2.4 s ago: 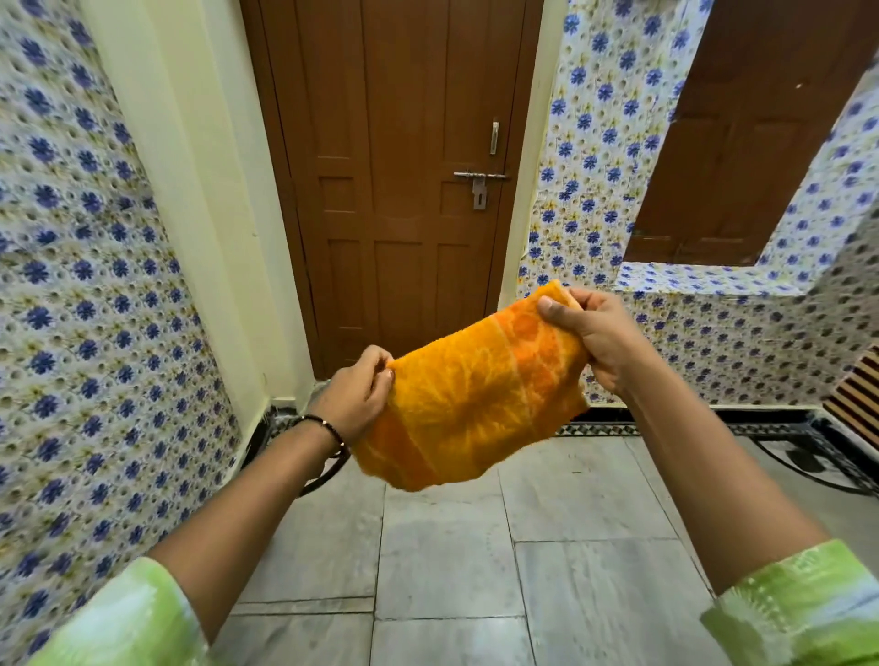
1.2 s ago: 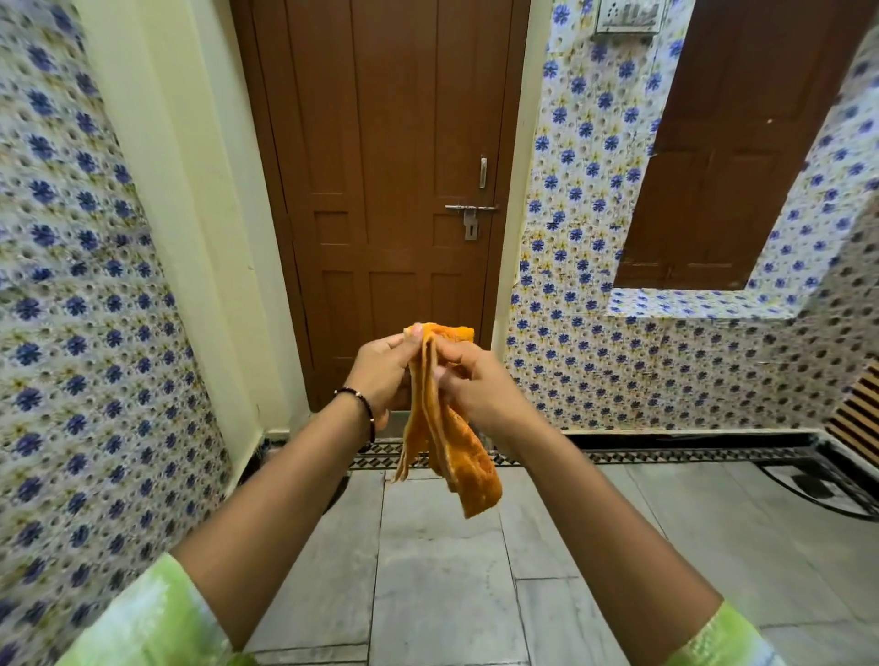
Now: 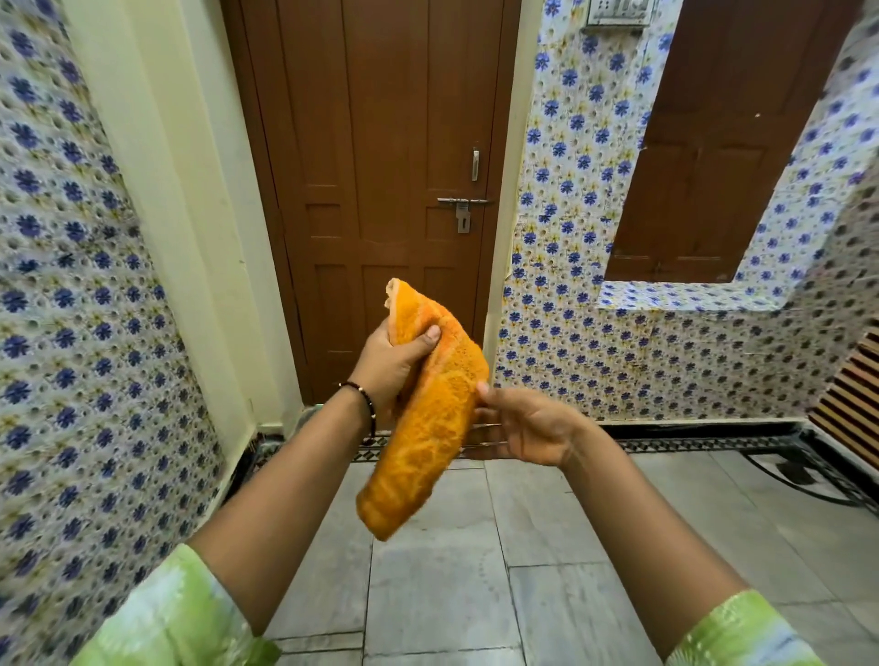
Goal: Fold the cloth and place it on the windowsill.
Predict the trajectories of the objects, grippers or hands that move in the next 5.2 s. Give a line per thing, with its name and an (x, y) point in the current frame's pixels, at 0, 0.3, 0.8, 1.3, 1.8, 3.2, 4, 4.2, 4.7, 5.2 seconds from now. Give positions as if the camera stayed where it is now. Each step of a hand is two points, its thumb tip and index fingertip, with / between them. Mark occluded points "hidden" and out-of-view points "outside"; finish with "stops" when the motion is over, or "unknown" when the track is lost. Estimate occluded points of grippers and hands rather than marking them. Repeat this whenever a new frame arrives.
orange cloth: (429, 405) (448, 407) (446, 413) (446, 397) (456, 436) (736, 368) (692, 294) (690, 287) (665, 277) (629, 288)
left hand: (440, 328)/(428, 317) (429, 373)/(420, 351) (408, 397)/(405, 353) (382, 334)/(397, 347) (419, 418)/(401, 395) (701, 359)/(686, 325) (673, 289)/(668, 269) (672, 282)/(665, 264) (654, 275)/(633, 264) (619, 286)/(606, 278)
right hand: (466, 388)/(456, 402) (483, 362)/(474, 356) (483, 410)/(472, 361) (495, 356)/(495, 345) (474, 413)/(472, 408) (773, 366)/(769, 349) (716, 297)/(714, 287) (709, 289)/(706, 281) (684, 278)/(677, 271) (641, 287)/(637, 283)

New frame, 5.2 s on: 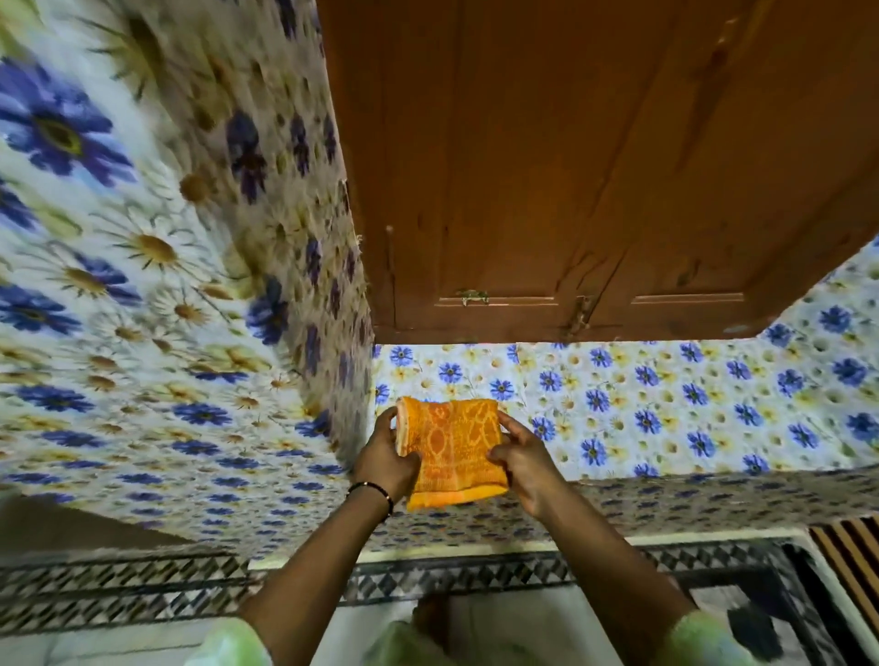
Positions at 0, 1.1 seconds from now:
left hand: (419, 449)/(398, 405) (417, 457)/(414, 427)
right hand: (484, 454)/(491, 413) (499, 449)/(486, 435)

